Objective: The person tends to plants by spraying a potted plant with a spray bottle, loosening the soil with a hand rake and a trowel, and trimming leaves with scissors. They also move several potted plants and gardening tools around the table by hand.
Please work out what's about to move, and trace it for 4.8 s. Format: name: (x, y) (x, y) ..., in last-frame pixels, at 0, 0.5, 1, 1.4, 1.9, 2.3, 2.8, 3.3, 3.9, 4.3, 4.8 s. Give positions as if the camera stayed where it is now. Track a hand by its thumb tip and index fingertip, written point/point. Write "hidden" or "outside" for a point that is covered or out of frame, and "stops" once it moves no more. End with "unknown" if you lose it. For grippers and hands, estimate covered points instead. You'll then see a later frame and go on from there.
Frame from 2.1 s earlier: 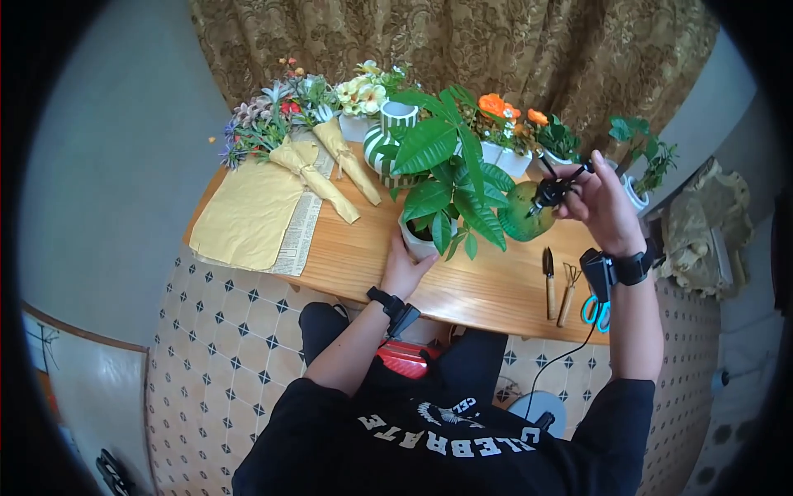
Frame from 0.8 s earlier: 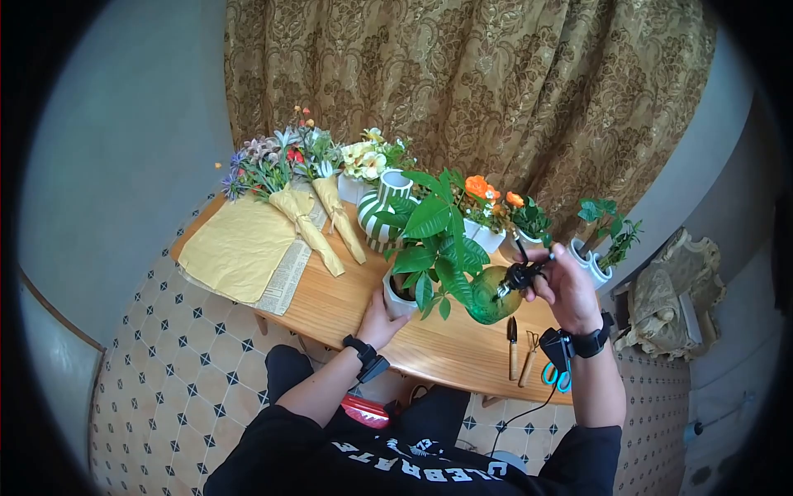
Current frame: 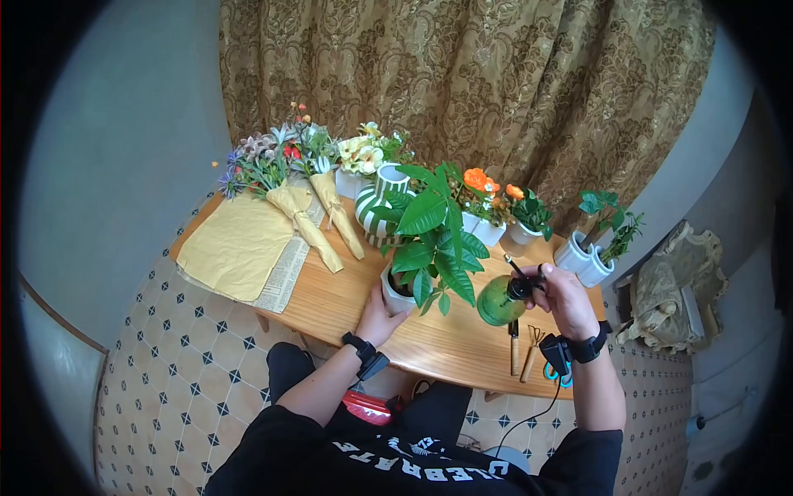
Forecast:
green glass spray bottle: (503, 298) (549, 315) (612, 345) (602, 336) (601, 337) (601, 336) (607, 333) stops
leafy plant in faceted white pot: (413, 267) (410, 267) (392, 265) (395, 260) (393, 261) (397, 266) (397, 265) (400, 261) (452, 252) (543, 238) (560, 252)
left hand: (408, 313)/(384, 283) (412, 311)/(391, 279) (407, 312)/(389, 283) (407, 313)/(393, 286) (405, 311)/(391, 290) (410, 311)/(396, 293) (413, 310)/(401, 287) (411, 306)/(398, 280) (462, 299)/(450, 264) (546, 271)/(540, 234) (562, 277)/(552, 242)
right hand: (550, 262)/(521, 277) (604, 287)/(574, 298) (645, 333)/(631, 334) (633, 324)/(620, 325) (632, 323)/(619, 328) (633, 318)/(616, 326) (637, 324)/(629, 331) (602, 358)/(601, 353) (563, 405)/(561, 400) (607, 330)/(605, 324) (562, 273)/(574, 263)

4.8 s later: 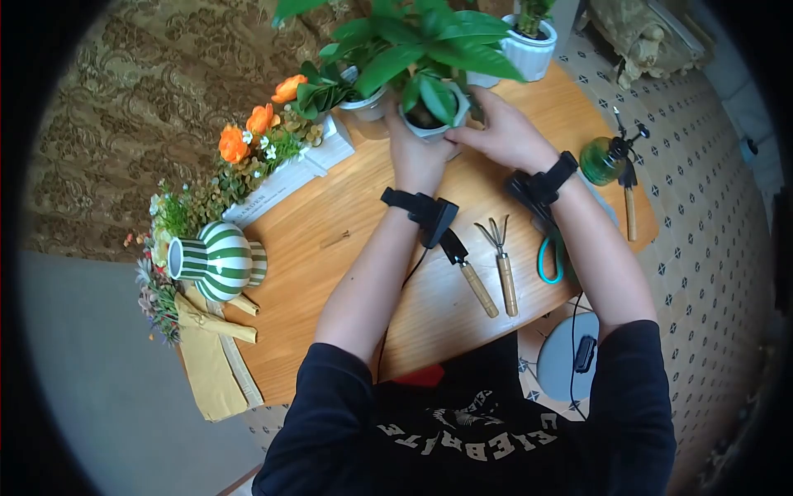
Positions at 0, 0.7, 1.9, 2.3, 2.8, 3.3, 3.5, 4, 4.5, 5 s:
leafy plant in faceted white pot: (430, 93) (450, 73) (424, 52) stops
money tree in round ribbed white pot: (483, 68) hidden hidden (473, 56) (474, 59) (495, 74) (501, 96) (446, 147) (297, 291) (299, 287)
left hand: (463, 132)/(402, 90) (416, 137)/(379, 100) (391, 133)/(361, 107) (387, 132)/(360, 107) (386, 131)/(359, 107) (381, 131)/(356, 109) (380, 137)/(355, 114) (331, 266)/(309, 235) (316, 333)/(287, 309) (346, 343)/(311, 315)
right hand: (453, 132)/(470, 87) (430, 119)/(435, 69) (420, 81)/(432, 39) (485, 56)/(495, 40) (486, 56)/(494, 51) (503, 95)/(516, 83) (513, 122)/(526, 110) (460, 185)/(472, 168) (322, 327)/(319, 313) (417, 133)/(439, 87)

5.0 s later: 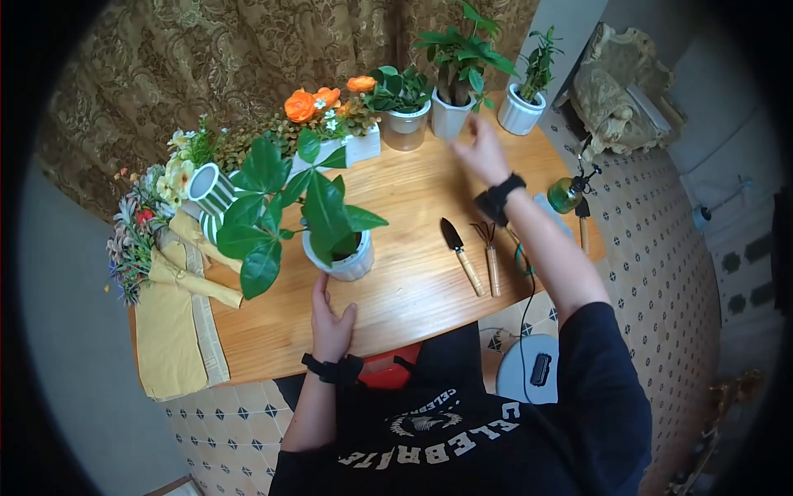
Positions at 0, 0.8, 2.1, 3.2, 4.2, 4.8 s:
left hand: (352, 306)/(323, 274) (350, 317)/(330, 281) (333, 298)/(303, 270) (251, 275)/(257, 284) (332, 276)/(311, 235) (354, 279)/(319, 236)
right hand: (449, 144)/(470, 118) (452, 112)/(468, 88) (386, 226)/(380, 227) (389, 228)/(380, 233) (386, 234)/(378, 235) (379, 241)/(370, 237)

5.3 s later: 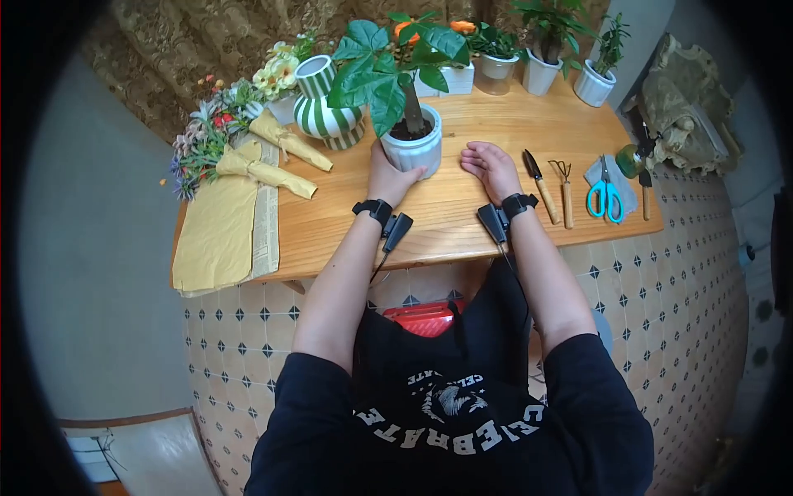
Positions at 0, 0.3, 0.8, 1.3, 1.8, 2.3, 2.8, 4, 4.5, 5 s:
left hand: (424, 169)/(389, 137) (423, 169)/(384, 136) (343, 146)/(322, 138) (343, 137)/(345, 128) (345, 123)/(348, 122) (517, 236)/(506, 207) (512, 230)/(502, 202) (381, 237)/(376, 225) (396, 152)/(377, 137) (397, 154)/(391, 133)
right hand: (477, 147)/(467, 146) (456, 158)/(454, 157) (349, 233)/(349, 208) (341, 222)/(339, 198) (347, 213)/(346, 190) (489, 65)/(486, 60) (462, 100)/(455, 102) (496, 123)/(478, 130) (492, 124)/(459, 125) (486, 126)/(459, 128)

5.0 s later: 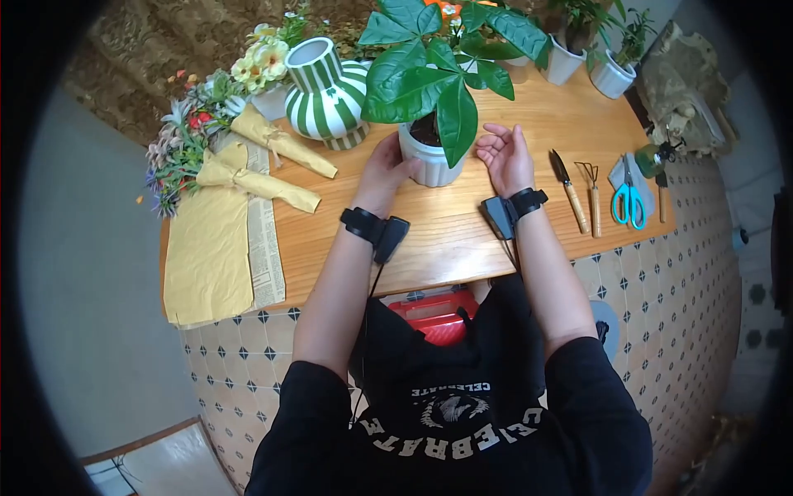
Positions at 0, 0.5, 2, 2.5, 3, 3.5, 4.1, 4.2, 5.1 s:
money tree in round ribbed white pot: (435, 122) (438, 123) (443, 124) (444, 123) (444, 125) (443, 126) (440, 125) (443, 124) (452, 125)
narrow trowel with wooden handle: (569, 188) (569, 188) (569, 188) (569, 188) (568, 188) (513, 89) (508, 80) (508, 85) (505, 112)
left hand: (421, 162)/(408, 132) (415, 162)/(406, 133) (446, 178)/(410, 136) (447, 177)/(418, 139) (449, 178)/(418, 137) (445, 181)/(413, 137) (445, 179)/(424, 145) (448, 177)/(426, 141) (454, 180)/(423, 135)
right hand: (519, 126)/(486, 127) (514, 127)/(485, 128) (483, 139)/(472, 134) (552, 139)/(546, 136) (575, 195)/(584, 196) (527, 103)/(516, 100) (543, 106)/(530, 88) (547, 105)/(532, 91) (545, 102)/(528, 99)

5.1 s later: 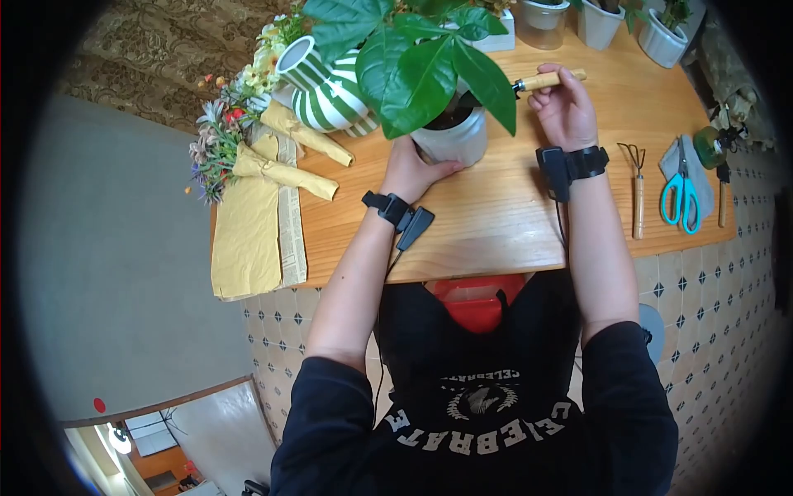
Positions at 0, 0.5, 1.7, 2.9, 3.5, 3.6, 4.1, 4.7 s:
narrow trowel with wooden handle: (520, 86) (517, 84) (529, 73) (524, 92) (551, 116) (551, 115) (535, 84) (524, 85)
left hand: (462, 167)/(428, 119) (437, 151)/(419, 123) (440, 150)/(420, 114) (460, 165)/(430, 126) stops
right hand: (564, 70)/(542, 68) (564, 69)/(539, 66) (571, 69)/(548, 64) (563, 70)/(544, 72) (570, 67)/(548, 71) (572, 67)/(549, 71) (577, 73)/(563, 70) (574, 73)/(551, 69)

